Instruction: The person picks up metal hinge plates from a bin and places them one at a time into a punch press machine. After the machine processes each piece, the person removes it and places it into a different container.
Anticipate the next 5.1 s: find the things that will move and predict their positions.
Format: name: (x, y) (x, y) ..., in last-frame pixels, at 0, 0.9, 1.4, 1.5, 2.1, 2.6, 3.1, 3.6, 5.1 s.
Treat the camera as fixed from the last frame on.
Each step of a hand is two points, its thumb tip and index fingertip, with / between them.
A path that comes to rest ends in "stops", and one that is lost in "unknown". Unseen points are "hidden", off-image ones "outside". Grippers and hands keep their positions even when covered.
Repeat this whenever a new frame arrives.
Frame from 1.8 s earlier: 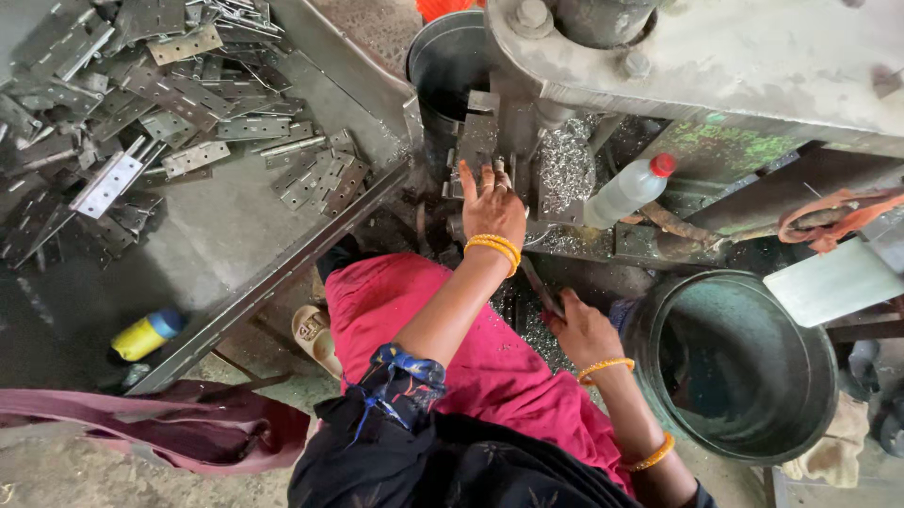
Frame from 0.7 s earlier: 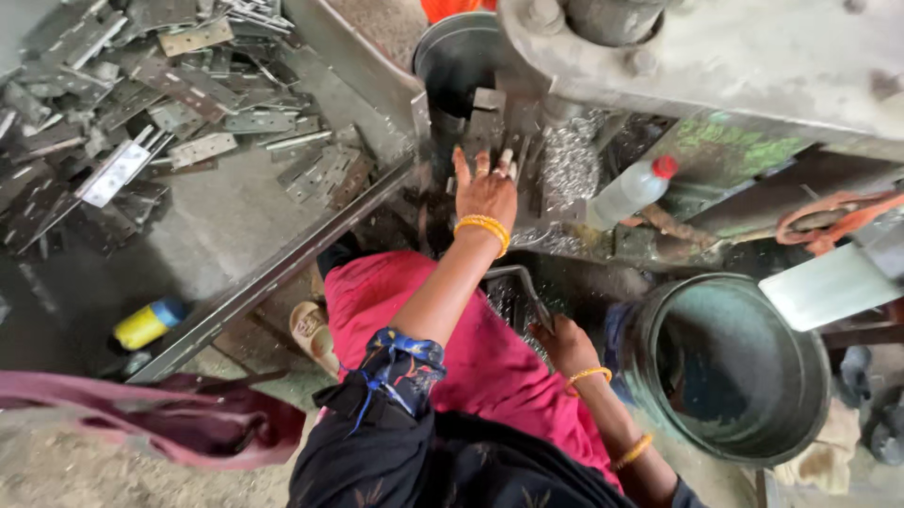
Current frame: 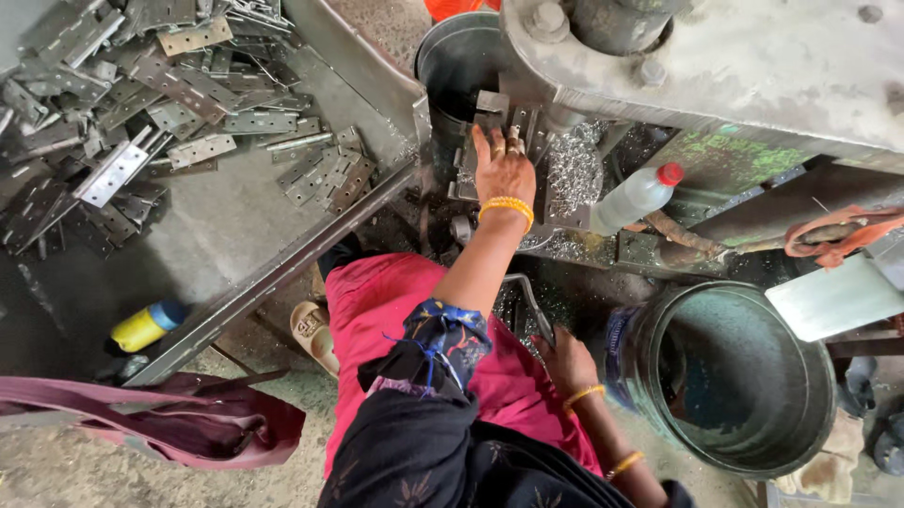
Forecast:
bent metal lever handle: (531, 296) (530, 270) (541, 261) (544, 266) (538, 278) (539, 270) (533, 277) (533, 290) (535, 290)
steel hinge plate: (350, 183) (320, 169) (521, 168) (526, 162) (519, 155) (522, 147) (522, 142) (530, 121) (529, 157)
left hand: (515, 165)/(514, 143) (328, 181)/(305, 174) (532, 209)/(544, 179) (534, 218)/(534, 181) (515, 200)/(513, 176) (513, 189)/(512, 175) (515, 177)/(514, 159) (519, 162)/(520, 135) (518, 207)/(511, 197)
right hand: (534, 333)/(552, 337) (558, 282)/(579, 269) (555, 276)/(578, 262) (545, 287)/(575, 275) (543, 312)/(565, 312) (551, 309)/(573, 311) (539, 316)/(566, 323) (532, 326)/(548, 331) (538, 333)/(555, 336)

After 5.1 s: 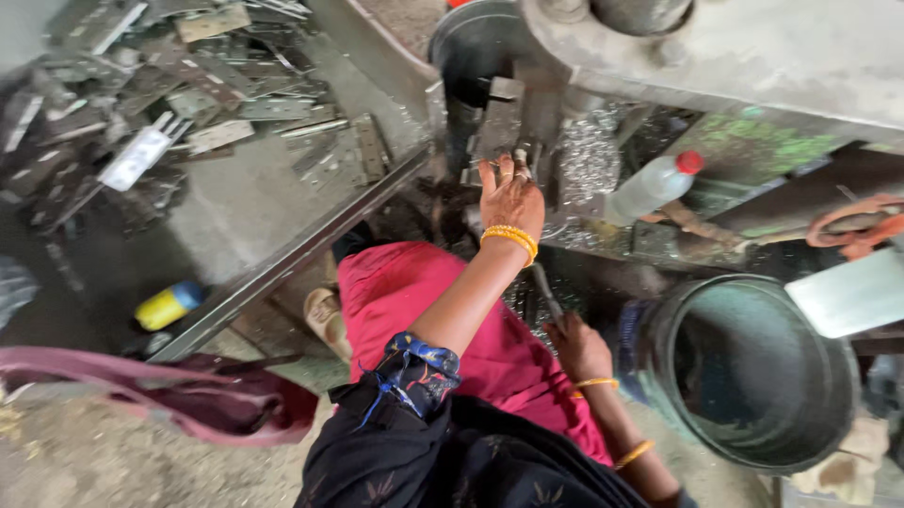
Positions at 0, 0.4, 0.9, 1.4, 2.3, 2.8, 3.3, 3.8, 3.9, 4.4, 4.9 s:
bent metal lever handle: (542, 282) (537, 280) (537, 281) (540, 280) (549, 264) (551, 262) (546, 264) (546, 264) (544, 278) (544, 283) (540, 284)
steel hinge plate: (530, 148) (522, 141) (521, 133) (525, 121) hidden hidden hidden hidden hidden hidden hidden
steel hinge plate: (349, 154) (349, 154) (349, 154) (372, 154) (413, 154) (528, 160) (527, 139) (533, 121) (533, 113) (534, 125) (529, 124)
left hand: (521, 199)/(514, 189) (513, 186)/(512, 150) (512, 184)/(513, 159) (510, 160)/(510, 130) (420, 169)/(419, 156) (524, 207)/(521, 181) (527, 196)/(518, 165) (520, 178)/(518, 159) (522, 173)/(519, 147) (520, 172)/(520, 141) (517, 165)/(520, 141)
right hand: (546, 325)/(564, 328) (540, 321)/(559, 322) (538, 319)/(559, 322) (543, 322)/(566, 316) (566, 278)/(591, 261) (555, 290)/(585, 284) (557, 305)/(577, 306) (553, 306)/(577, 309) (548, 314)/(568, 316) (542, 318)/(559, 323) (541, 321)/(566, 313)

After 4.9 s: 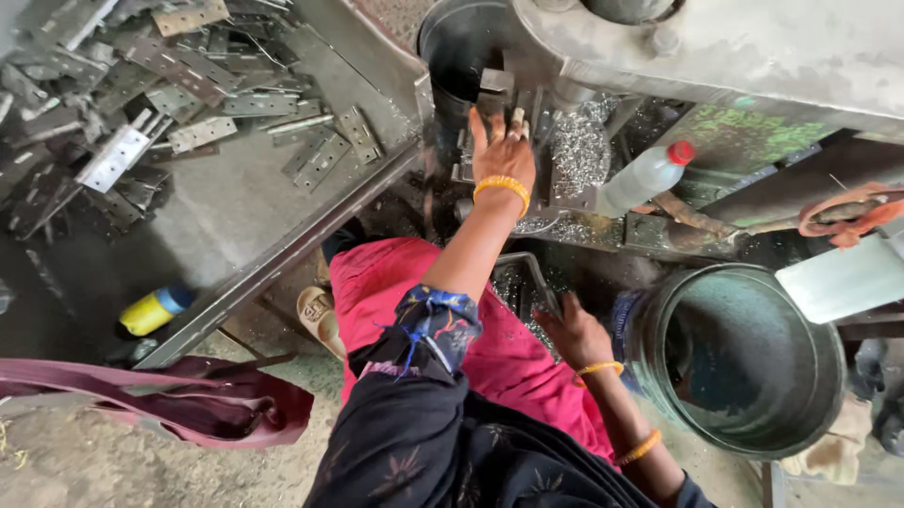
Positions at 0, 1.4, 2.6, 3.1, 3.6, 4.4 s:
bent metal lever handle: (538, 275) (542, 259) (540, 264) (528, 262) (524, 254) (535, 254)
steel hinge plate: (528, 110) (527, 139) hidden hidden hidden hidden
steel hinge plate: (321, 161) (321, 161) (321, 161) (287, 159) (327, 98) (527, 139)
left hand: (516, 154)/(519, 130) (516, 173)/(513, 157) (469, 156)/(475, 131) (323, 176)/(274, 163) (316, 133)/(310, 94) (530, 206)/(541, 166)
right hand: (538, 311)/(563, 304) (552, 302)/(580, 306) (561, 303)/(563, 311) (552, 296)/(555, 302) (540, 283)/(551, 290) (547, 274)/(559, 280)

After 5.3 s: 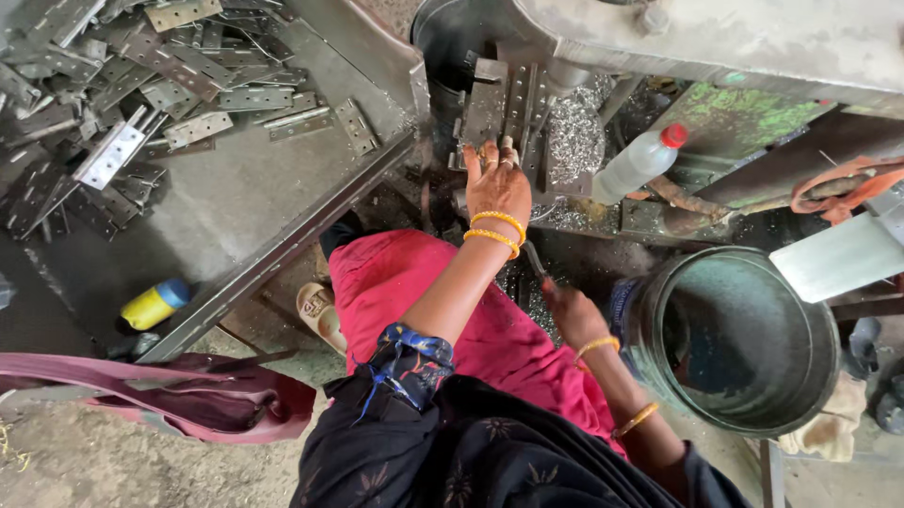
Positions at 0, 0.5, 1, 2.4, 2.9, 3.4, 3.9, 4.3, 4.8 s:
left hand: (509, 177)/(506, 147) (508, 178)/(502, 149) (505, 168)/(504, 142) (543, 174)/(534, 170) (512, 179)/(506, 170) (510, 177)/(509, 166) (509, 170)/(504, 170) (511, 163)/(505, 163) (510, 154)/(505, 133)
right hand: (553, 274)/(559, 291) (543, 289)/(552, 301) (554, 287)/(561, 299) (537, 276)/(561, 283) (546, 286)/(568, 295) (546, 292)/(566, 290) (545, 294)/(564, 295) (536, 302)/(554, 304) (538, 308)/(559, 309)

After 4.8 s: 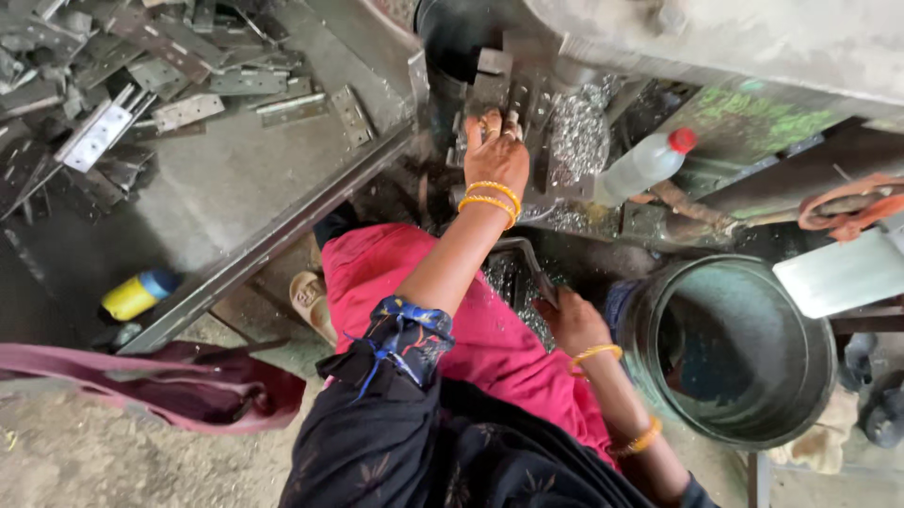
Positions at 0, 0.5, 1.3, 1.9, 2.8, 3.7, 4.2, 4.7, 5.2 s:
bent metal lever handle: (534, 264) (528, 250) (535, 231) (548, 242) (530, 250) (527, 264) (526, 264) (539, 260) (545, 255)
steel hinge plate: hidden hidden hidden hidden (512, 106) (516, 98) (516, 92) (523, 151) (519, 147)
pale steel hinge plate: (186, 111) (186, 111) (186, 111) (176, 132) (162, 154) stops
grey steel hinge plate: (247, 83) (247, 83) (217, 66) (225, 201) stops
left hand: (520, 142)/(515, 120) (486, 133)/(495, 105) (284, 122)/(296, 107) (241, 177)/(253, 162) (510, 173)/(500, 165) (511, 144)/(503, 121) (509, 134)/(505, 109) (524, 193)/(535, 176) (509, 193)/(514, 167)
right hand: (541, 301)/(561, 303) (542, 293)/(565, 275) (568, 243)/(588, 231) (572, 250)/(579, 238) (532, 289)/(557, 274) (534, 298)/(554, 300) (528, 299)/(547, 302) (545, 296)/(576, 286) (552, 293)/(579, 282)

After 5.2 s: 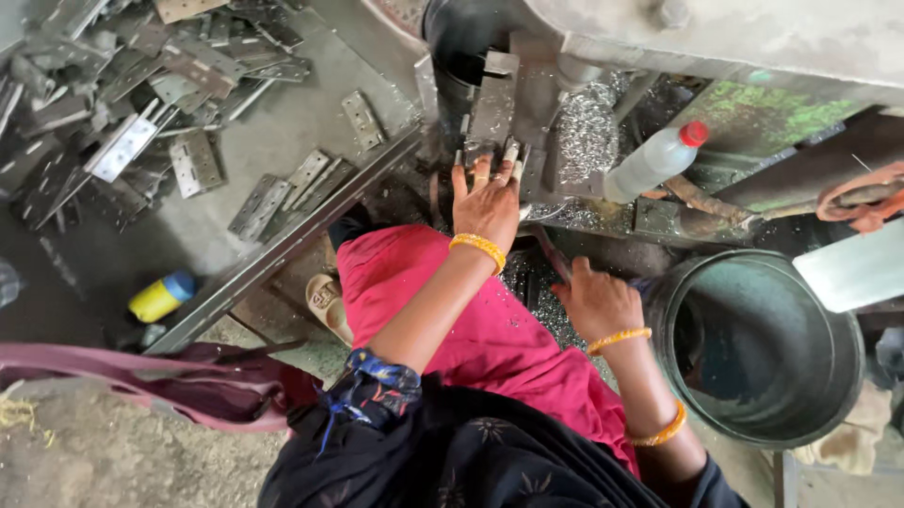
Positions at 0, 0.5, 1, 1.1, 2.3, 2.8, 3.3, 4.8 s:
bent metal lever handle: (549, 250) (539, 263) (541, 254) (539, 265) (536, 270) (540, 245) (501, 229) (546, 247)
steel hinge plate: (520, 144) (512, 128) (515, 126) (507, 121) (514, 95) hidden hidden hidden
steel hinge plate: (363, 120) (363, 120) (363, 120) (363, 120) (363, 120) (348, 118) (341, 110) (516, 122)
left hand: (511, 190)/(515, 165) (515, 175)/(507, 144) (511, 171)/(504, 161) (510, 162)/(505, 152) (511, 134)/(507, 132) (366, 120)/(357, 110) (339, 117)/(341, 108) (506, 160)/(504, 134)
right hand: (558, 287)/(584, 275) (548, 307)/(570, 305) (550, 294)/(572, 295) (541, 298)/(564, 302) (539, 305)/(562, 309) (554, 293)/(577, 283) (506, 243)/(521, 212) (561, 285)/(583, 280)

